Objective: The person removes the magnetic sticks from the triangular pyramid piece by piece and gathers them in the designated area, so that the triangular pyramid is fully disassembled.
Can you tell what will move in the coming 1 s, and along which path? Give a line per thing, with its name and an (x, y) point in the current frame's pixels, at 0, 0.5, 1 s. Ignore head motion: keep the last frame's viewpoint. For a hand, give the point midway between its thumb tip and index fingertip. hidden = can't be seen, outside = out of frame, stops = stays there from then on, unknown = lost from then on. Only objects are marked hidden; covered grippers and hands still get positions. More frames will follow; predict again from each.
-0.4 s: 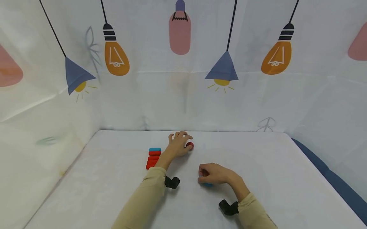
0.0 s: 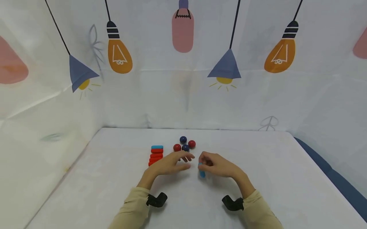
light blue magnetic stick: (202, 170) (190, 164) (168, 166)
left hand: (193, 161) (190, 169) (169, 168)
right hand: (200, 168) (194, 167) (194, 177)

